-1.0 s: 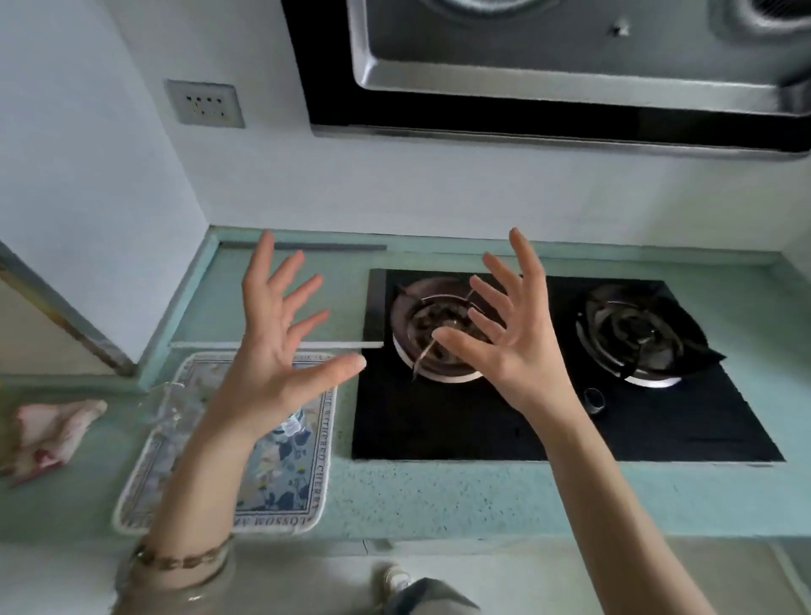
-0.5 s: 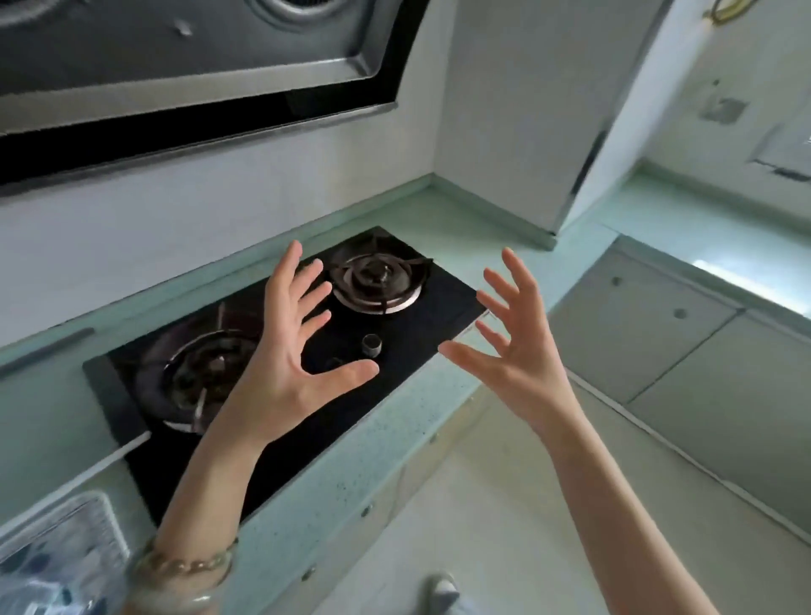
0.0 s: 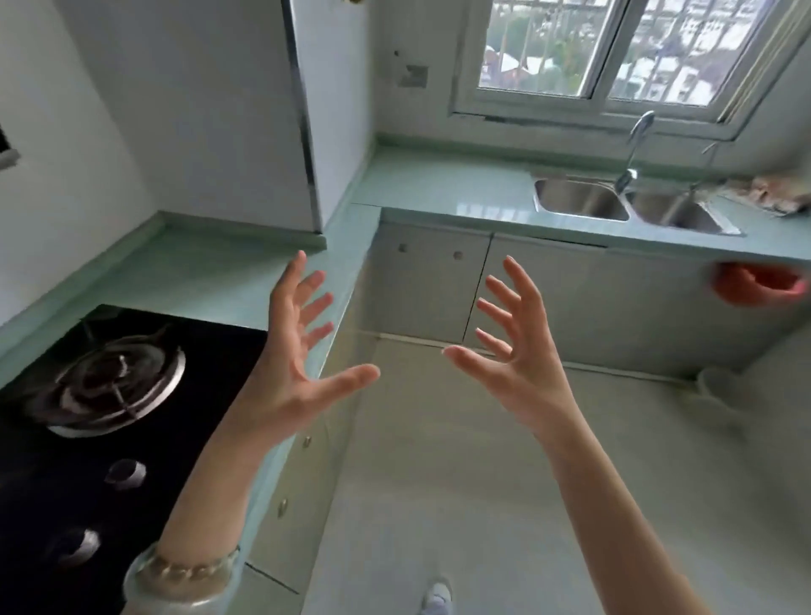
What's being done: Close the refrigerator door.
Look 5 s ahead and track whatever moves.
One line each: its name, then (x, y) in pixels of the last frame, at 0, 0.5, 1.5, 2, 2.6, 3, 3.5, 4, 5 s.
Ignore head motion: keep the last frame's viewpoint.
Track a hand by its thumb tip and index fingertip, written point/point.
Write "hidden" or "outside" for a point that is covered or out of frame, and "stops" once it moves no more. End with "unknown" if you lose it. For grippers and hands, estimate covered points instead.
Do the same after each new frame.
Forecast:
left hand: (378, 372)/(306, 245) (581, 264)/(550, 184) outside outside unknown
right hand: (445, 354)/(501, 257) (620, 272)/(688, 210) outside outside unknown

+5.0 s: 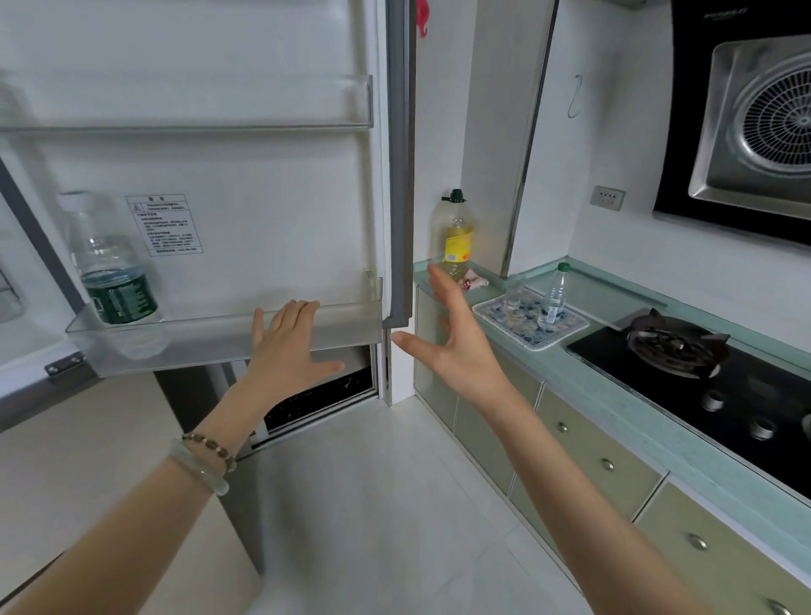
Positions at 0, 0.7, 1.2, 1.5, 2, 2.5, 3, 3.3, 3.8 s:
beige upper refrigerator door: (203, 139) (213, 160) (81, 219) outside outside outside outside outside outside
left hand: (343, 356)/(314, 295) (250, 392)/(233, 378) outside outside unknown
right hand: (392, 331)/(429, 264) (386, 332)/(420, 255) (224, 387)/(247, 260) outside outside outside outside outside outside

